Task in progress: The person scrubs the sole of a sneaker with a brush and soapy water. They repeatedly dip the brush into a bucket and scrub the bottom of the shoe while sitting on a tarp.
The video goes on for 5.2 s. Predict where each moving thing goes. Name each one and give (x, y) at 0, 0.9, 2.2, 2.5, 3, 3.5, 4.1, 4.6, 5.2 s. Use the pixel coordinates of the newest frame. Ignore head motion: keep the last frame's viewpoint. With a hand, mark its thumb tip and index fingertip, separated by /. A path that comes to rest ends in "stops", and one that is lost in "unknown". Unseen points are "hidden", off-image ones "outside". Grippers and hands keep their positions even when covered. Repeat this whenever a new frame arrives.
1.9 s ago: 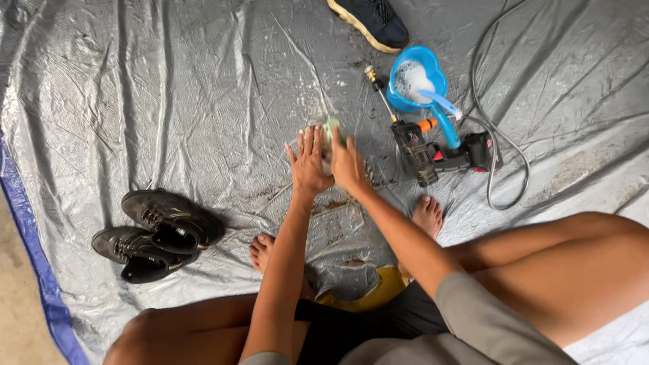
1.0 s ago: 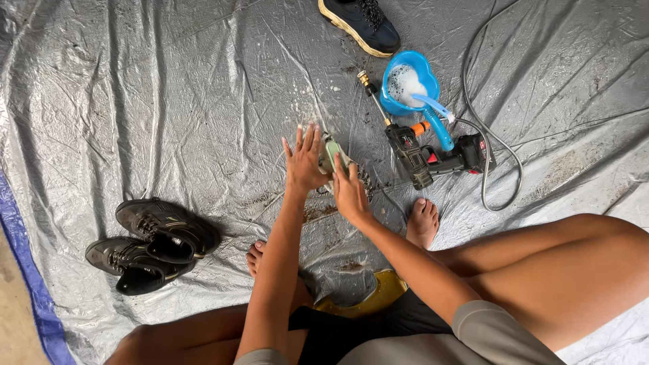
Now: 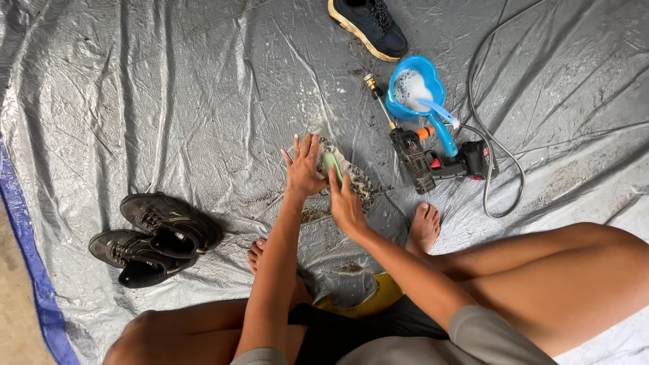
soapy sneaker with treaded sole: (339, 169) (338, 171) (339, 173) (337, 175) (336, 159) (335, 166) (324, 165) stops
green scrub brush: (332, 167) (331, 168) (330, 148) (336, 158) (334, 154) (348, 177) (363, 173) (338, 154) (336, 163)
left hand: (326, 182)/(316, 135) (325, 182)/(315, 136) (327, 184)/(313, 134) (325, 186)/(310, 135) (326, 176)/(295, 137) (328, 172)/(310, 123) (339, 177)/(320, 139) (333, 188)/(320, 155) (330, 188)/(320, 153)
right hand: (337, 192)/(332, 166) (336, 192)/(331, 165) (332, 164)/(330, 139) (333, 179)/(338, 153) (338, 167)/(337, 144) (343, 190)/(354, 171) (358, 186)/(369, 167) (333, 165)/(338, 141) (337, 179)/(339, 156)

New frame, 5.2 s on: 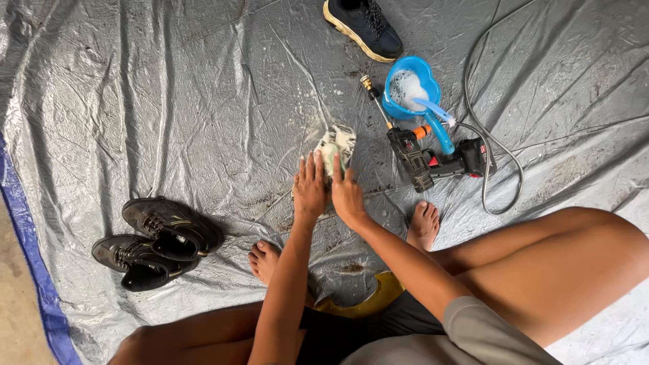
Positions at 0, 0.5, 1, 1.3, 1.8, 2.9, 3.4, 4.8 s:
green scrub brush: (334, 162) (334, 169) (336, 141) (338, 168) (339, 159) (344, 146) (339, 159) (337, 136)
left hand: (329, 188)/(318, 154) (328, 182)/(320, 155) (337, 189)/(320, 153) (333, 187)/(320, 155) (331, 188)/(319, 155) (334, 190)/(322, 151) (332, 182)/(322, 152) (341, 191)/(325, 171)
right hand: (336, 179)/(337, 155) (335, 185)/(332, 161) (340, 157)/(337, 132) (341, 183)/(336, 163) (338, 174)/(337, 150) (344, 164)/(346, 139) (336, 178)/(339, 152) (335, 155)/(340, 129)

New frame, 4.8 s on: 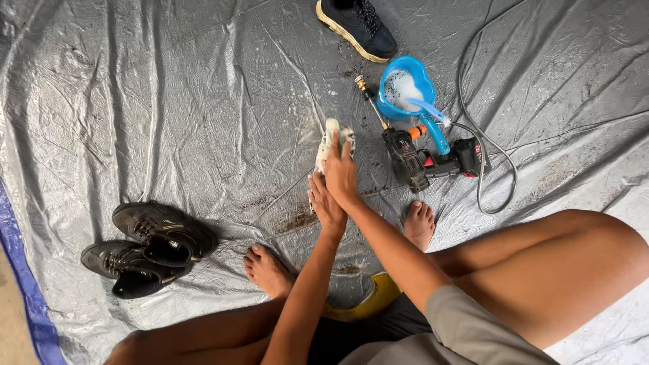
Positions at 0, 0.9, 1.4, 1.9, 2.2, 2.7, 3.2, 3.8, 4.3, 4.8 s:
soapy sneaker with treaded sole: (331, 168) (332, 169) (331, 176) (330, 176) (332, 175) (332, 173) (336, 170) (332, 173) (337, 180) (337, 176)
green scrub brush: (334, 137) (320, 141) (321, 150) (316, 150) (314, 132) (323, 143) (326, 165) (333, 163) (316, 137) (322, 130)
left hand: (338, 192)/(321, 172) (319, 175)/(305, 135) (323, 181)/(305, 136) (317, 177)/(302, 140) (323, 183)/(305, 138) (324, 183)/(306, 138) (325, 182)/(306, 138) (331, 180)/(305, 138) (331, 189)/(306, 142) (331, 186)/(304, 143)
right hand: (331, 156)/(336, 130) (320, 154)/(318, 135) (324, 163)/(318, 143) (316, 162)/(314, 145) (314, 146)/(312, 124) (323, 156)/(323, 135) (327, 181)/(325, 160) (335, 172)/(331, 152) (314, 150)/(314, 128) (316, 140)/(320, 121)

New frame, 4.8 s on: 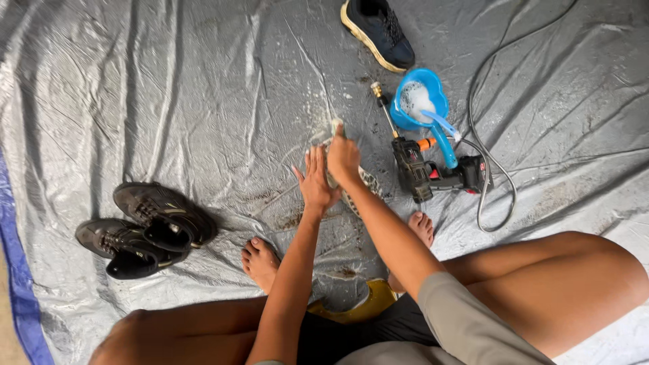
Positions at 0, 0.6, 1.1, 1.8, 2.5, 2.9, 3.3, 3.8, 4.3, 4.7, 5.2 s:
soapy sneaker with treaded sole: (348, 180) (350, 180) (353, 180) (342, 179) (329, 161) (328, 153) stops
green scrub brush: (339, 134) (341, 146) (344, 156) (364, 161) (351, 162) (345, 148) (336, 133) (336, 143) (358, 160) (345, 134) (366, 156)
left hand: (341, 189)/(320, 144) (335, 176)/(326, 143) (340, 185)/(326, 144) (334, 179)/(334, 131) (331, 179)/(327, 145) (326, 170)/(327, 138) (325, 168)/(325, 140) (325, 166)/(325, 140) (331, 167)/(327, 138) (324, 172)/(328, 140) (324, 175)/(329, 141)
right hand: (333, 143)/(338, 125) (335, 159)/(341, 138) (339, 167)/(344, 146) (361, 166)/(370, 150) (348, 175)/(348, 152) (344, 167)/(344, 141) (341, 152)/(338, 126) (342, 162)/(335, 137) (359, 178)/(355, 155) (350, 153)/(346, 129) (365, 169)/(363, 148)

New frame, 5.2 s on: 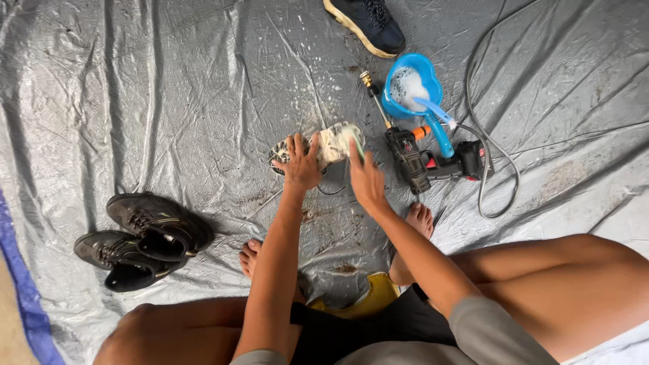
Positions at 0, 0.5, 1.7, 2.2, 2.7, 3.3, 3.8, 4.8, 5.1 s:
green scrub brush: (355, 148) (365, 157) (376, 161) (364, 129) (367, 141) (360, 133) (357, 121) (352, 119) (354, 137)
left hand: (315, 170)/(317, 134) (319, 167)/(318, 134) (323, 165)/(319, 134) stops
right hand: (356, 162)/(351, 141) (363, 171)/(361, 152) (372, 172)/(375, 154) (361, 144)/(364, 124) (363, 156)/(365, 136) (358, 147)/(359, 126) (357, 134)/(356, 114) (351, 133)/(351, 113) (350, 148)/(351, 128)

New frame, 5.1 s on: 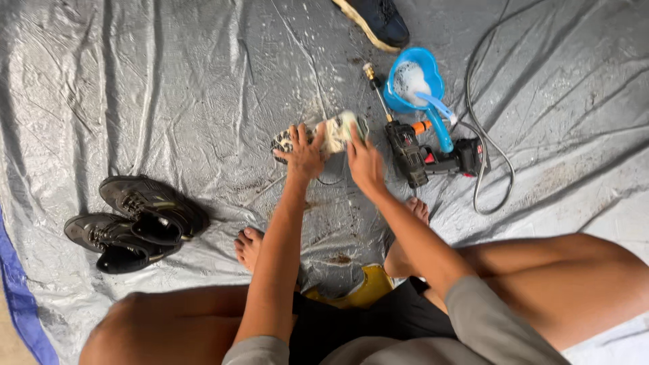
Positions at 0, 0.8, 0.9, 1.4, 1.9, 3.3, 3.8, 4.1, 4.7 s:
green scrub brush: (354, 130) (348, 150) (338, 127) (325, 120) (315, 129) (338, 145) (331, 128) (330, 111) (333, 148)
left hand: (324, 154)/(323, 126) (325, 158)/(323, 127) (324, 159)/(323, 125) (319, 161)/(314, 126) (304, 171)/(305, 130) (339, 164)/(324, 144) (345, 188)/(330, 148) (347, 185)/(332, 146) (335, 182)/(330, 149)
right hand: (350, 141)/(352, 121) (342, 166)/(346, 146) (335, 141)/(337, 120) (322, 133)/(325, 110) (315, 142)/(314, 121) (337, 160)/(341, 138) (331, 147)/(331, 122) (330, 127)/(329, 103) (327, 167)/(332, 143)

